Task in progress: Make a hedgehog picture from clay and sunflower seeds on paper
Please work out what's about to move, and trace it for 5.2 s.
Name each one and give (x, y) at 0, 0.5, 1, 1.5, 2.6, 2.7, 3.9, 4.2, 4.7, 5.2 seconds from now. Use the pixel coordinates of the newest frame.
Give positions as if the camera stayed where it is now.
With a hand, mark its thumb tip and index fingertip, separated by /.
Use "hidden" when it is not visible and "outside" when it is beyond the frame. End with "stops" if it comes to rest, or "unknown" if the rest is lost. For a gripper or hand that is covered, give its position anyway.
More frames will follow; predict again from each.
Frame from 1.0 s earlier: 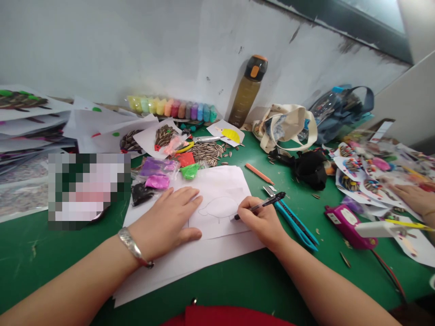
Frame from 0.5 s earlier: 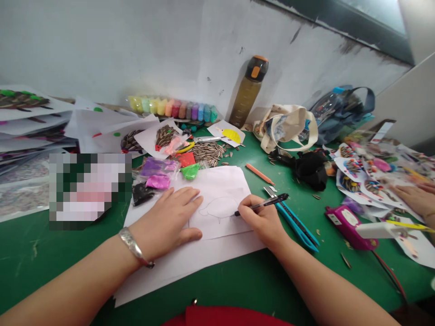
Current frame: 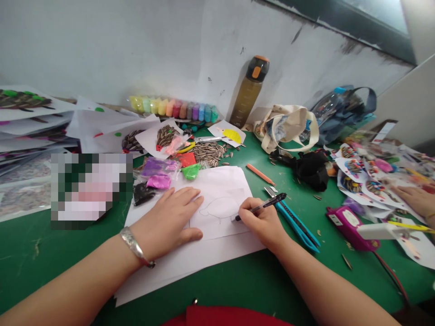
black pen: (262, 206) (269, 200) (254, 195) (251, 183) stops
left hand: (200, 232)/(204, 202) (200, 231)/(204, 201) (198, 234)/(204, 203) (196, 235)/(202, 200) (191, 218)/(198, 201) (189, 217)/(198, 202) (184, 206)/(189, 201) (185, 206)/(190, 201) (186, 204)/(191, 194) (188, 177)/(192, 171)
right hand: (243, 213)/(243, 220) (247, 196)/(243, 195) (264, 191)/(245, 176) (245, 201)/(234, 189) (243, 200)/(231, 195) (244, 200)/(231, 195) (242, 200)/(234, 195) (241, 201)/(232, 197) (238, 209)/(230, 213) (218, 196)/(213, 204)

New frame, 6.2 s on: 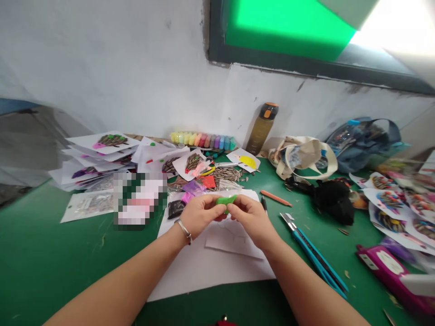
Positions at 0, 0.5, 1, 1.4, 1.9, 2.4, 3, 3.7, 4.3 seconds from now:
small plastic bag of green clay: (226, 200) (227, 200) (227, 200) (224, 199) (224, 199) (228, 197) (227, 200) (228, 204) (232, 207)
left hand: (229, 207)/(231, 203) (230, 208)/(228, 207) (231, 206)/(229, 206) (229, 206)/(226, 207) (230, 206)/(226, 208) (228, 204)/(226, 207) (230, 208)/(224, 216) (232, 211)/(226, 220) (233, 216)/(229, 221)
right hand: (230, 206)/(226, 205) (229, 208)/(227, 209) (229, 207)/(229, 209) (225, 210)/(227, 215) (227, 209)/(231, 217) (228, 206)/(226, 207) (228, 210)/(225, 211) (230, 209)/(227, 212) (230, 210)/(230, 213)

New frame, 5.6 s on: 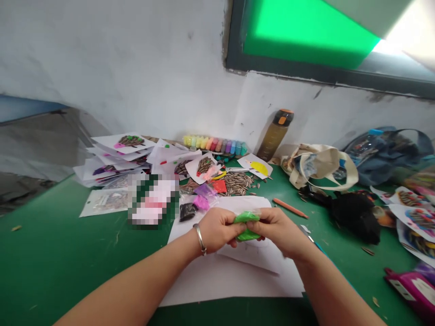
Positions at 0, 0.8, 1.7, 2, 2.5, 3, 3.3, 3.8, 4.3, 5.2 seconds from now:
small plastic bag of green clay: (247, 224) (251, 220) (248, 218) (248, 216) (244, 213) (245, 213) (246, 216) (245, 218) (244, 224) (239, 218)
left hand: (251, 228)/(243, 240) (253, 226)/(248, 235) (250, 221)/(246, 225) (249, 217)/(246, 223) (248, 215)/(244, 219) (250, 214)/(244, 220) (249, 217)/(244, 222) (248, 217)/(243, 221) (247, 221)/(240, 225) (246, 212)/(242, 211)
right hand: (246, 225)/(245, 231) (249, 224)/(248, 225) (248, 223)/(250, 229) (248, 220)/(245, 221) (246, 216)/(240, 215) (248, 216)/(243, 217) (248, 218)/(243, 220) (248, 217)/(245, 219) (248, 219)/(245, 210) (249, 215)/(256, 216)

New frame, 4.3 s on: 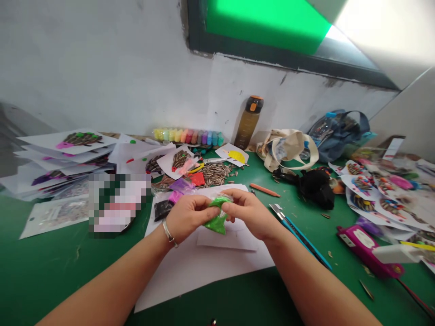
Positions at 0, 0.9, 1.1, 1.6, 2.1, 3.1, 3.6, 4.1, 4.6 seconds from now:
small plastic bag of green clay: (218, 215) (212, 209) (211, 206) (207, 211) (207, 216) (207, 213) (207, 212) (208, 213) (211, 215)
left hand: (220, 211)/(215, 216) (219, 203)/(217, 202) (215, 198)/(211, 199) (214, 199)/(211, 205) (216, 207)/(214, 209) (212, 196)/(210, 205) stops
right hand: (221, 209)/(218, 201) (223, 205)/(230, 204) (223, 204)/(232, 206) (218, 207)/(224, 202) (222, 205)/(228, 207) (216, 212)/(213, 202) (216, 214)/(212, 204) (216, 218)/(216, 215) (213, 232)/(216, 222)

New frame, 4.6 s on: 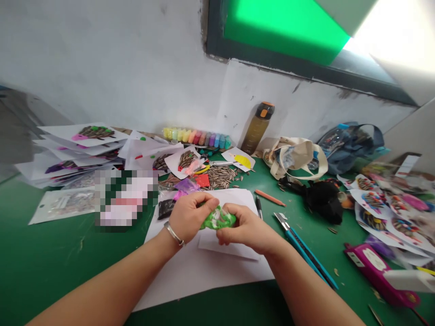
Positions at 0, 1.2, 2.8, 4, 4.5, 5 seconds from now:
small plastic bag of green clay: (217, 218) (215, 215) (181, 165) (190, 182) stops
lump of green clay: hidden (232, 220) (252, 208) hidden hidden hidden
left hand: (218, 199)/(217, 207) (223, 205)/(215, 218) (184, 174)/(177, 161) (222, 188)/(245, 184) (219, 183)/(249, 185) (231, 194)/(253, 202)
right hand: (218, 236)/(221, 226) (225, 233)/(223, 229) (247, 186)/(240, 191) (225, 209)/(233, 175) (213, 213)/(227, 176) (195, 254)/(201, 193)

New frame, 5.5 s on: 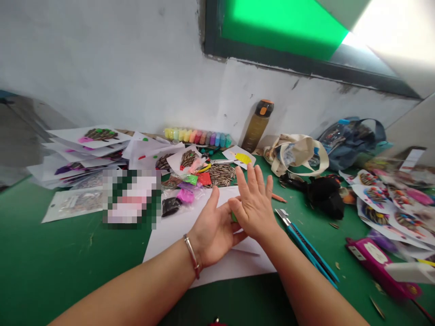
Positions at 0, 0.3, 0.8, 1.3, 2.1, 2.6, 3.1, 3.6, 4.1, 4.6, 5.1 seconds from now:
left hand: (224, 186)/(256, 195) (236, 206)/(242, 201) (229, 203)/(235, 205) (237, 215)/(237, 219) (236, 213)/(238, 205) (235, 211)/(233, 207) (238, 218)/(240, 213) (235, 216)/(238, 212) (234, 213)/(237, 214) (235, 217)/(236, 222) (232, 208)/(237, 215)
right hand: (225, 198)/(234, 168) (237, 187)/(234, 173) (228, 218)/(221, 204) (227, 224)/(223, 208) (234, 218)/(227, 209) (239, 214)/(238, 207) (231, 221)/(226, 220) (232, 224)/(229, 196) (231, 220)/(230, 216) (234, 216)/(232, 224) (231, 214)/(235, 198)

